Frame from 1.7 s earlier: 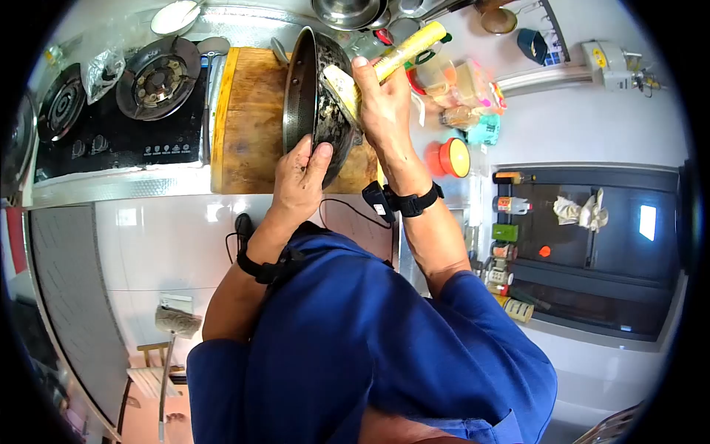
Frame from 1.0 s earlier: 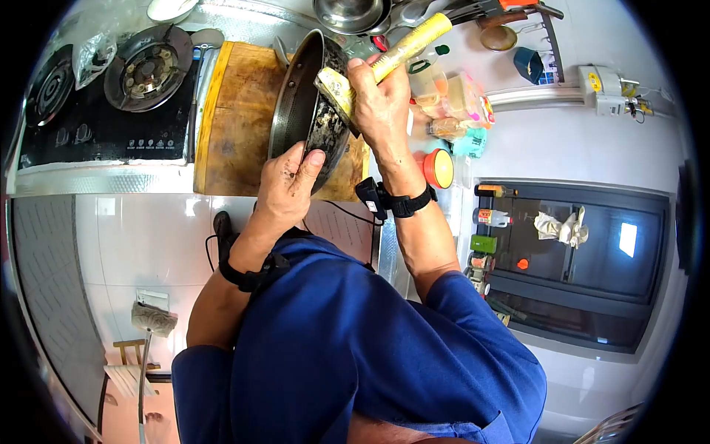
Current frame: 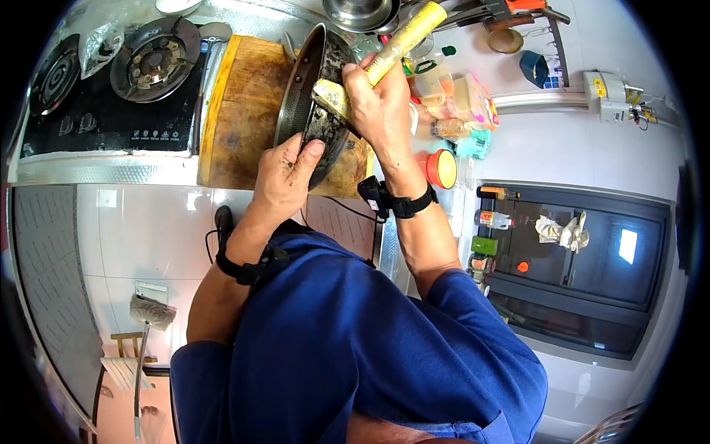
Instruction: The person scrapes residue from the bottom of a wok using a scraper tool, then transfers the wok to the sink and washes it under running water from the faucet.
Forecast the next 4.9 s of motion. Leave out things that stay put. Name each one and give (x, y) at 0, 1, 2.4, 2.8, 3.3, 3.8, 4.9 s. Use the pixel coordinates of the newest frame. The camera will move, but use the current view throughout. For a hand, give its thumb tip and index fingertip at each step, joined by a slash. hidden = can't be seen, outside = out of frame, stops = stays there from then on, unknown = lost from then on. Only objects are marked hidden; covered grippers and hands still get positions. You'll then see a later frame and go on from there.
black wok with metal handle: (314, 107) (335, 115) (329, 125) (350, 127) (346, 128) (327, 133) (326, 128)
yellow-handled scraper: (384, 62) (393, 38) (384, 84) (406, 92) (387, 85) (405, 112) (395, 146)
left hand: (322, 140)/(321, 145) (314, 139)/(315, 141) (298, 141)/(303, 158) (332, 146)/(337, 140) (333, 67)/(352, 84) (316, 73)/(337, 83) (307, 92)/(322, 93)
right hand: (351, 67)/(364, 68) (374, 31)/(376, 45) (371, 82)/(387, 87) (398, 83)/(396, 89) (377, 74)/(378, 86) (381, 106)/(387, 115) (372, 146)/(386, 152)

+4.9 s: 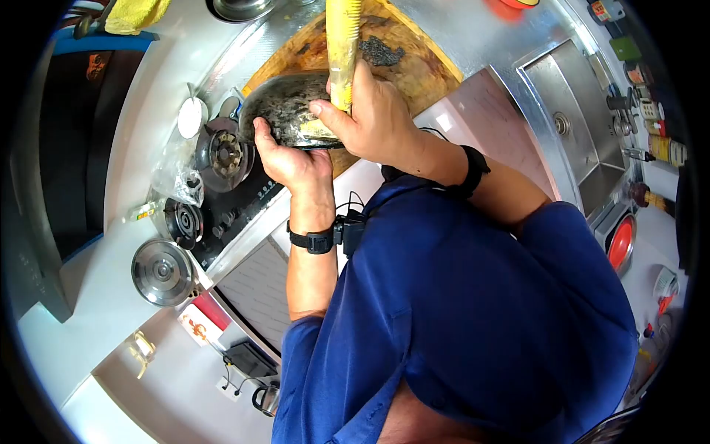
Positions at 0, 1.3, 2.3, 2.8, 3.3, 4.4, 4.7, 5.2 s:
black wok with metal handle: (304, 109) (317, 88) (368, 54) (371, 64) (358, 62) (352, 68) stops
yellow-handled scraper: (343, 69) (368, 38) outside (442, 21) (428, 24) (414, 28) (414, 21) (413, 20)
left hand: (256, 120)/(273, 98) (272, 92)/(289, 70) (329, 45)/(347, 34) (319, 60)/(339, 40) (317, 64)/(336, 41) (315, 70)/(334, 47) stops
right hand: (314, 103)/(348, 79) (341, 50)/(370, 37) (397, 9)/(412, 3) (413, 31)/(439, 21) (402, 35)/(433, 25) (390, 42)/(418, 28) (390, 40)/(411, 25) (384, 43)/(404, 26)

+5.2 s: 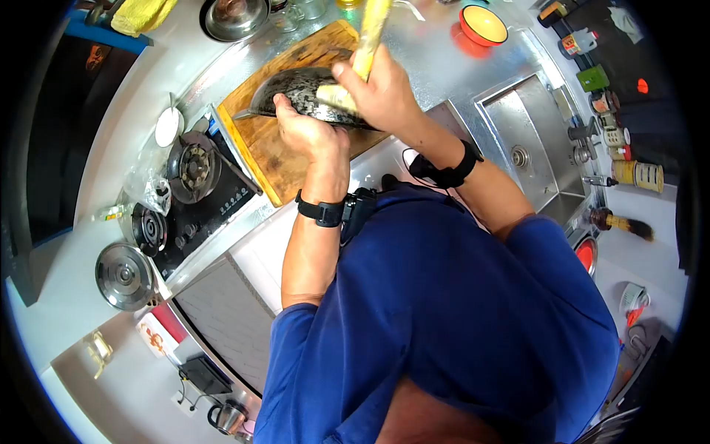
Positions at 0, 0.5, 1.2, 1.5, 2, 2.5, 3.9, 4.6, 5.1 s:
black wok with metal handle: (311, 95) (306, 94) (302, 90) (300, 91) (301, 92) (305, 91) (331, 98) (331, 104) (335, 105)
yellow-handled scraper: (364, 58) (357, 61) (351, 52) (346, 56) (351, 56) (353, 55) (387, 52) (371, 46) (361, 46)
left hand: (276, 98)/(296, 80) (275, 95)/(296, 78) (273, 93)/(291, 75) (274, 95)/(293, 76) (274, 91)/(292, 73) (274, 91)/(293, 72) (271, 95)/(289, 73) (270, 97)/(283, 81) (268, 93)/(282, 79)
right hand: (336, 78)/(356, 63) (331, 80)/(358, 66) (324, 68)/(353, 57) (320, 74)/(351, 63) (321, 76)/(351, 60) (329, 80)/(351, 62) (364, 64)/(381, 61) (354, 57)/(373, 48) (344, 52)/(361, 46)

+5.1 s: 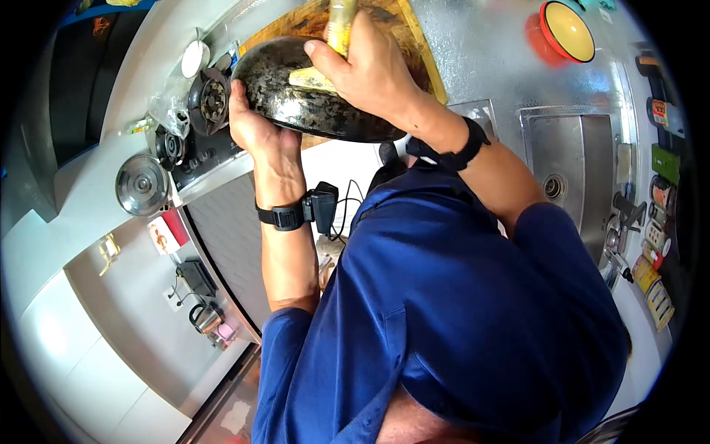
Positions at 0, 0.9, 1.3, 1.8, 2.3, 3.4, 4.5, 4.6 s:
black wok with metal handle: (313, 95) (314, 99) (311, 100) (312, 101) (308, 100) (307, 93) (318, 73) (318, 71)
yellow-handled scraper: (338, 38) (320, 34) (301, 36) (298, 38) (292, 43) (338, 57) (398, 58) (408, 56)
left hand: (233, 85)/(257, 62) (235, 89)/(255, 68) (235, 89)/(253, 68) (234, 92)/(250, 73) (234, 89)/(249, 65) (232, 85)/(251, 62) (237, 65)/(258, 43) (235, 66)/(256, 43)
right hand: (308, 50)/(342, 36) (294, 53)/(327, 33) (286, 60)/(317, 40) (280, 60)/(308, 39) (272, 63)/(301, 42) (317, 84)/(343, 60) (371, 67)/(389, 57) (380, 60)/(398, 53)

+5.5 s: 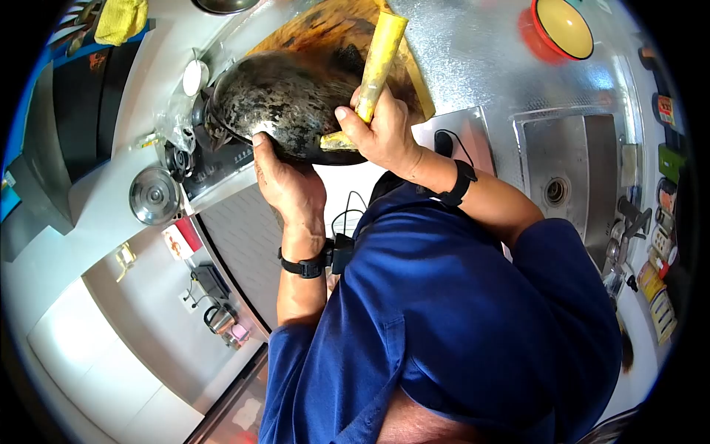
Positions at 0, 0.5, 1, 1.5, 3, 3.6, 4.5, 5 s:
black wok with metal handle: (291, 108) (284, 138) (249, 159) (222, 164) (238, 162) (239, 173) (237, 183) (236, 184)
yellow-handled scraper: (371, 91) (316, 81) (290, 98) (197, 173) (192, 169) (206, 149) (211, 165) (213, 168)
left hand: (253, 137)/(269, 113) (249, 188)/(265, 156) (206, 209)/(217, 174) (187, 217)/(193, 186) (224, 213)/(222, 187) (230, 217)/(225, 190) stops
right hand: (340, 112)/(357, 95) (294, 97)/(319, 88) (267, 116)/(290, 96) (190, 197)/(203, 165) (186, 184)/(200, 164) (201, 166)/(218, 146) (208, 177)/(220, 160) (215, 179)/(221, 164)

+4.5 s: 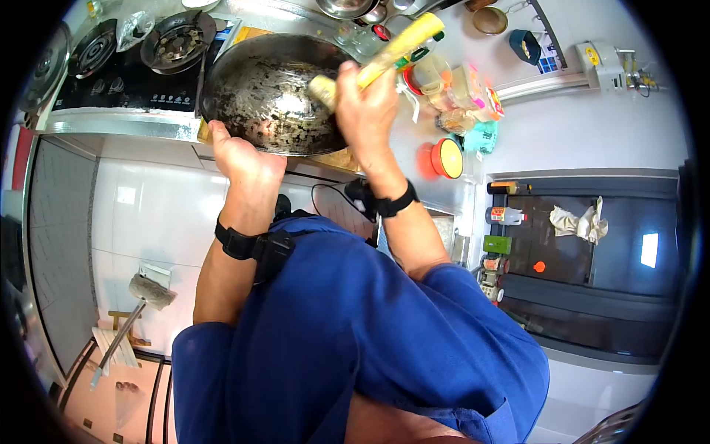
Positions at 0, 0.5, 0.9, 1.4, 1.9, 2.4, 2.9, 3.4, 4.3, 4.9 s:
black wok with metal handle: (282, 94) (274, 95) (271, 107) (258, 137) (257, 136) (262, 137) (273, 114) (299, 99) (284, 104) (265, 87)
yellow-handled scraper: (375, 69) (367, 70) (373, 70) (337, 100) (335, 88) (346, 74) (373, 78) (376, 63) (364, 43) (374, 115)
left hand: (213, 120)/(240, 90) (211, 122)/(236, 92) (202, 137)/(225, 112) (198, 170)/(221, 155) (207, 170)/(223, 158) (216, 174)/(231, 165) (208, 128)/(226, 118) (233, 114)/(246, 103) (212, 120)/(226, 105) (188, 93)/(205, 88)
right hand: (347, 66)/(370, 74) (337, 72)/(359, 74) (351, 67)/(365, 73) (319, 101)/(333, 107) (319, 90)/(329, 96) (336, 73)/(328, 77) (362, 68)/(350, 76) (364, 65)/(376, 72) (352, 50)/(356, 54) (367, 116)/(371, 121)

